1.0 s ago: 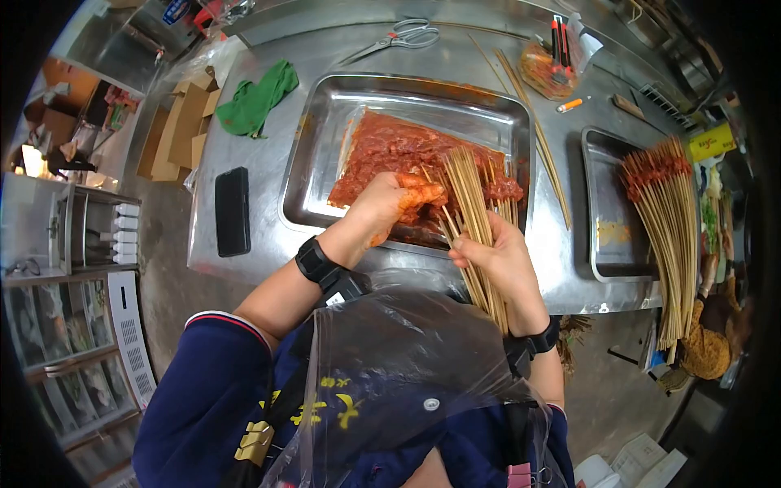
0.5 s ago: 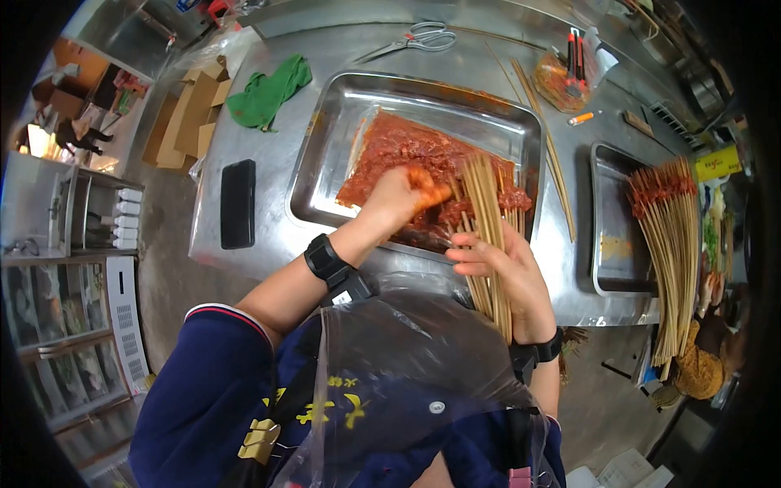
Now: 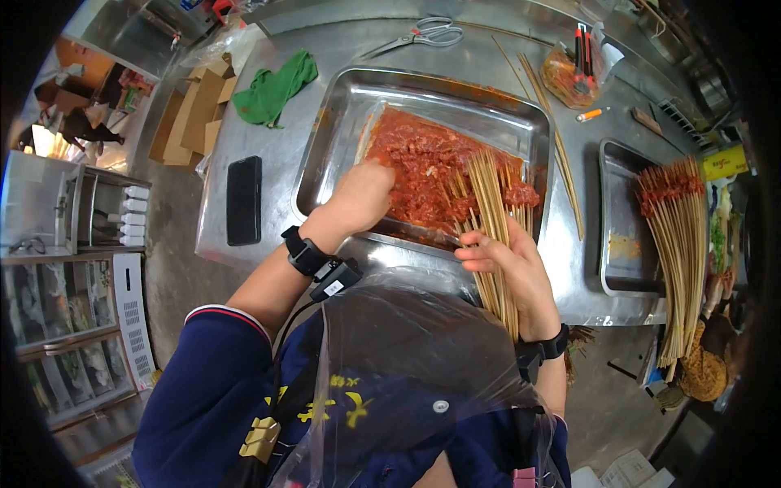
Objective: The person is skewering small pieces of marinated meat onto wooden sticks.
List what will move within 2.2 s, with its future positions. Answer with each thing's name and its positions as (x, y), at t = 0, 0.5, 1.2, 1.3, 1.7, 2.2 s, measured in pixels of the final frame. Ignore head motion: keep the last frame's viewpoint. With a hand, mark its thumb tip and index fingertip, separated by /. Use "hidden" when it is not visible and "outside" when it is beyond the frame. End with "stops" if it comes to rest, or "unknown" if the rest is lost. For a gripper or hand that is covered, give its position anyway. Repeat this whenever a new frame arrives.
small piece of marinated meat: hidden hidden hidden hidden (403, 170) (422, 173)
left hand: (387, 191)/(381, 186) (393, 174)/(397, 168) (381, 193)/(383, 193) (383, 190)/(383, 190) (402, 141)/(419, 153) (427, 153)/(435, 162)
right hand: (488, 238)/(479, 217) (488, 240)/(478, 219) (487, 239)/(477, 223) (487, 239)/(477, 223) (485, 241)/(476, 222) (475, 248)/(477, 238)

